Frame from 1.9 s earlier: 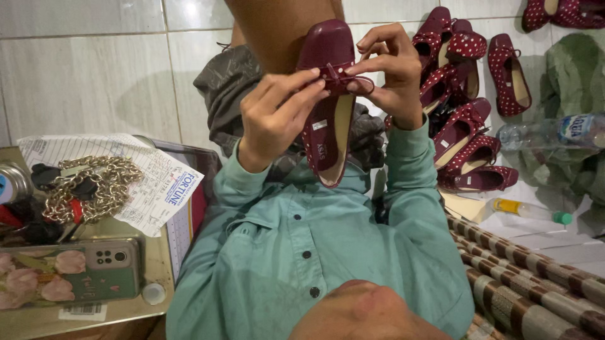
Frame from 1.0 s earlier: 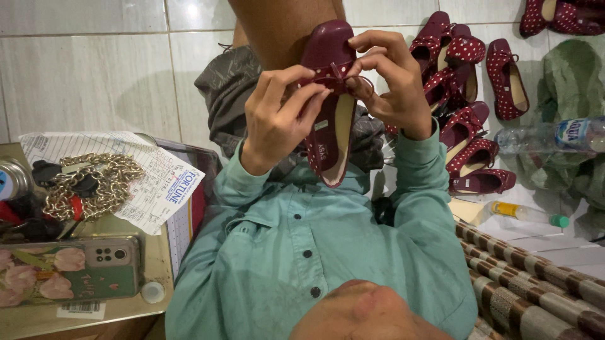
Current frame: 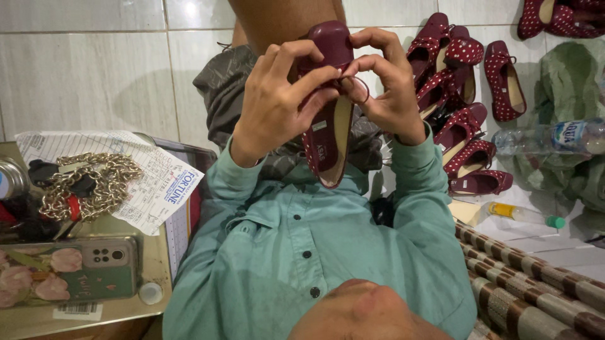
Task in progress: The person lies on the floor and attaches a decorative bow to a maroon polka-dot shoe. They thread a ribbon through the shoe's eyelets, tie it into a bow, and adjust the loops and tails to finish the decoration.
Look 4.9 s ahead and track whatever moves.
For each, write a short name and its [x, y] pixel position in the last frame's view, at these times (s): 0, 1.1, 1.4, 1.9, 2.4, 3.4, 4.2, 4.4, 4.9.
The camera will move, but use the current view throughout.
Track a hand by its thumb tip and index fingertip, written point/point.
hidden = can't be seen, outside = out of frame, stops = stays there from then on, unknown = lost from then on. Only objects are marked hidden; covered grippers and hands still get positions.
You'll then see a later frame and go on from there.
thin maroon ribbon: [344, 79] [348, 81] [350, 84] [339, 80] [329, 82] [343, 83] [347, 81] [345, 82] [339, 83]
left hand: [333, 91]/[335, 71] [339, 83]/[337, 74] [341, 83]/[340, 76] [322, 85]/[319, 77] [319, 89]/[313, 81] [320, 80]/[333, 67] [323, 79]/[333, 69] [317, 79]/[325, 63] [330, 80]/[333, 60]
right hand: [339, 82]/[348, 73] [344, 81]/[353, 77] [353, 67]/[355, 70] [352, 65]/[354, 64] [333, 92]/[340, 73] [354, 97]/[363, 87] [347, 85]/[356, 84] [348, 88]/[356, 86] [345, 91]/[354, 88]

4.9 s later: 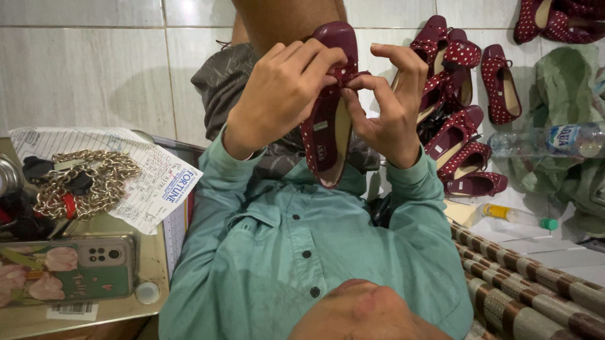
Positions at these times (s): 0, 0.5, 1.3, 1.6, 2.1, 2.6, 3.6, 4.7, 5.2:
left hand: [333, 77]/[338, 57] [328, 72]/[322, 60] [329, 76]/[326, 67] [328, 86]/[318, 67] [332, 84]/[326, 79] [334, 87]/[326, 70] [315, 85]/[332, 66] [326, 58]/[319, 57] [332, 76]/[337, 60]
right hand: [347, 89]/[356, 86] [349, 89]/[356, 89] [347, 91]/[357, 87] [349, 90]/[358, 84] [360, 82]/[365, 75] [363, 78]/[366, 79] [353, 89]/[368, 81] [351, 85]/[364, 85] [349, 90]/[362, 87]

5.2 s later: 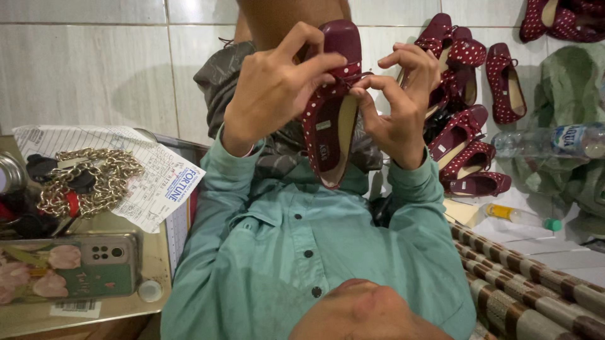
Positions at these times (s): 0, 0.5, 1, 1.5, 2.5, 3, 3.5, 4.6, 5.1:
left hand: [332, 76]/[336, 60] [324, 71]/[318, 68] [323, 62]/[320, 59] [327, 88]/[325, 77] [325, 83]/[323, 72] [328, 84]/[330, 74] [328, 83]/[326, 74] [327, 103]/[321, 71] [327, 104]/[318, 76]
right hand: [349, 90]/[362, 87] [349, 86]/[361, 85] [353, 85]/[366, 83] [347, 87]/[349, 71] [368, 78]/[370, 68] [362, 84]/[351, 77] [354, 81]/[363, 76] [357, 66]/[360, 64] [352, 64]/[362, 61]

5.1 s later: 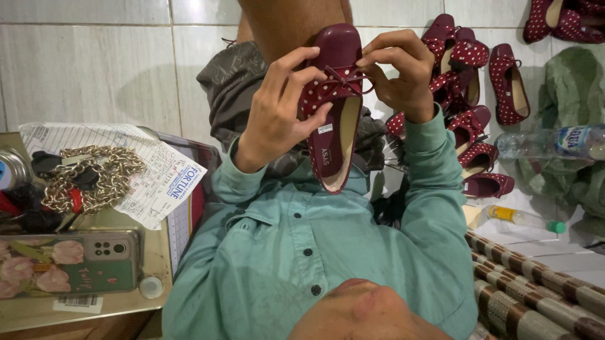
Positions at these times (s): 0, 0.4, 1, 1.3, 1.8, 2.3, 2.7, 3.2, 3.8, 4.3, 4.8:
left hand: [328, 103]/[319, 75] [327, 105]/[318, 75] [324, 88]/[320, 76] [326, 87]/[322, 77] [323, 82]/[315, 77] [327, 77]/[317, 63] [328, 74]/[332, 66] [321, 66]/[321, 65] [332, 68]/[327, 64] [329, 65]/[325, 59] [333, 85]/[332, 78]
right hand: [353, 63]/[363, 60] [353, 60]/[362, 58] [386, 93]/[390, 73] [362, 102]/[395, 74] [356, 97]/[384, 73] [366, 102]/[383, 84] [352, 88]/[360, 83] [354, 88]/[357, 92] [347, 88]/[360, 79] [352, 87]/[361, 77] [362, 87]/[374, 73]

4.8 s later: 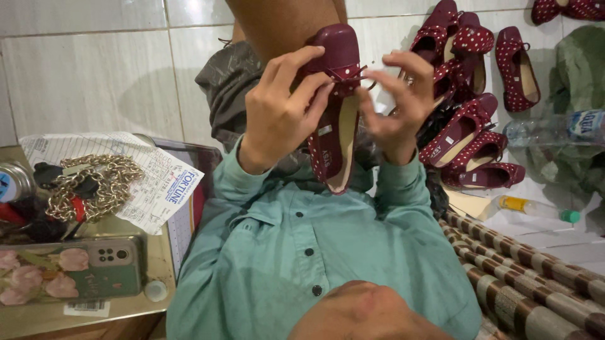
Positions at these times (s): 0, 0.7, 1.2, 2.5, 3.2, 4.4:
maroon polka-dot shoe: [334, 108] [333, 108] [334, 110] [333, 111] [334, 112] [352, 104]
thin maroon ribbon: [344, 80] [335, 75] [344, 82] [349, 83] [348, 81] [485, 80]
left hand: [328, 85]/[326, 78] [323, 85]/[317, 77] [317, 77]/[316, 67] [313, 85]/[333, 66] [335, 97]/[336, 78] [349, 101]/[349, 56]
right hand: [359, 85]/[369, 71] [343, 81]/[347, 76] [379, 84]/[377, 73] [377, 78]/[372, 74] [366, 73]/[366, 73] [363, 120]/[375, 90]

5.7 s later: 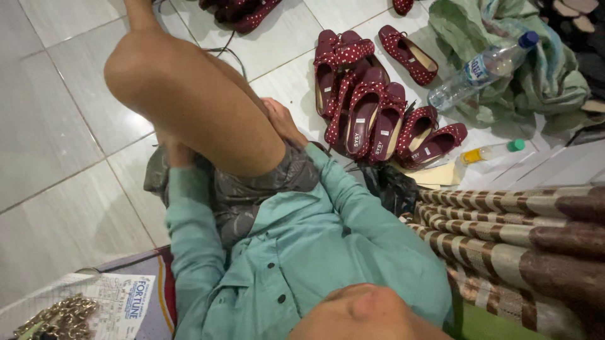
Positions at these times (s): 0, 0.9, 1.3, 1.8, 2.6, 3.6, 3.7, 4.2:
maroon polka-dot shoe: hidden hidden [277, 130] [310, 102] [254, 136] [251, 122] [247, 123] [244, 112]
thin maroon ribbon: hidden hidden hidden [135, 105] [120, 78] hidden hidden [262, 140]
left hand: [140, 99]/[136, 98] [156, 97]/[151, 95] [160, 98]/[153, 96] [137, 87]/[130, 84] [112, 71]/[111, 66] [121, 68]/[116, 73] [208, 132]/[200, 128] [268, 133]/[259, 128]
right hand: [260, 94]/[253, 90] [267, 140]/[269, 128] [277, 134]/[274, 119] [321, 96]/[323, 80] [272, 128]/[265, 111] [271, 118]/[265, 99] [267, 113]/[260, 95] [267, 122]/[269, 96]

